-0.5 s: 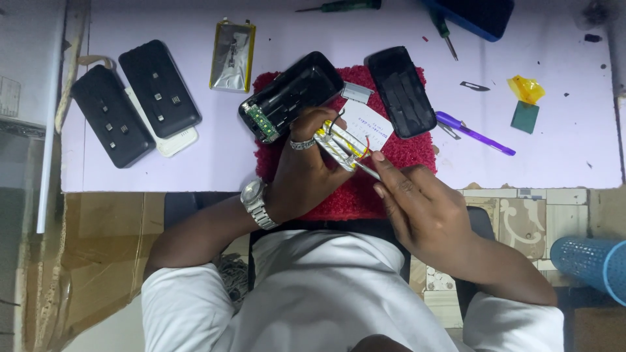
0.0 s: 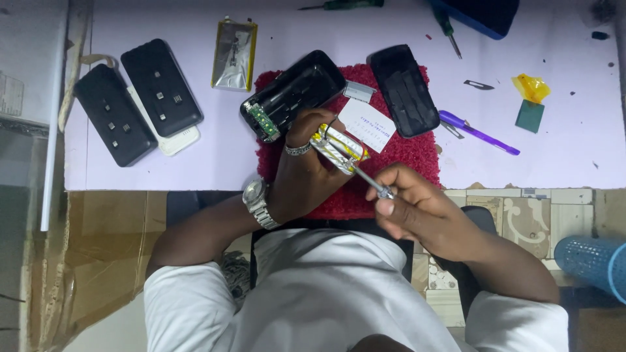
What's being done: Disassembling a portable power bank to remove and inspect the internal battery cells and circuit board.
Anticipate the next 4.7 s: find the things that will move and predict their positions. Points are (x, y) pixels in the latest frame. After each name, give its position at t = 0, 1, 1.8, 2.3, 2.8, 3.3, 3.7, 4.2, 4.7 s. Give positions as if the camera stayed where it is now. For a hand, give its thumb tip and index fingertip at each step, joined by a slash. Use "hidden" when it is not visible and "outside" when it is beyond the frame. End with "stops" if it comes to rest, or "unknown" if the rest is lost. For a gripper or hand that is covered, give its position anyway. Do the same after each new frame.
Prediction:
silver battery pack with yellow tape: (339, 149) (360, 158) (348, 140) (354, 139) (357, 143) (362, 150) (362, 148) stops
silver metal screwdriver: (374, 184) (378, 179) (420, 161) (385, 162) (377, 182) (378, 193) (373, 186) (373, 183) (376, 182)
left hand: (359, 149)/(330, 123) (361, 153)/(354, 129) (370, 165)/(352, 120) (371, 177)/(361, 95) (367, 176)/(360, 134) (368, 172)/(353, 116) (360, 164)/(347, 118) (365, 158)/(350, 112) (365, 160)/(351, 111)
right hand: (385, 203)/(370, 197) (391, 201)/(387, 189) (395, 176)/(419, 157) (359, 175)/(368, 120) (359, 179)/(376, 126) (365, 183)/(379, 134) (364, 183)/(381, 131) (365, 180)/(379, 125) (366, 178)/(378, 122)

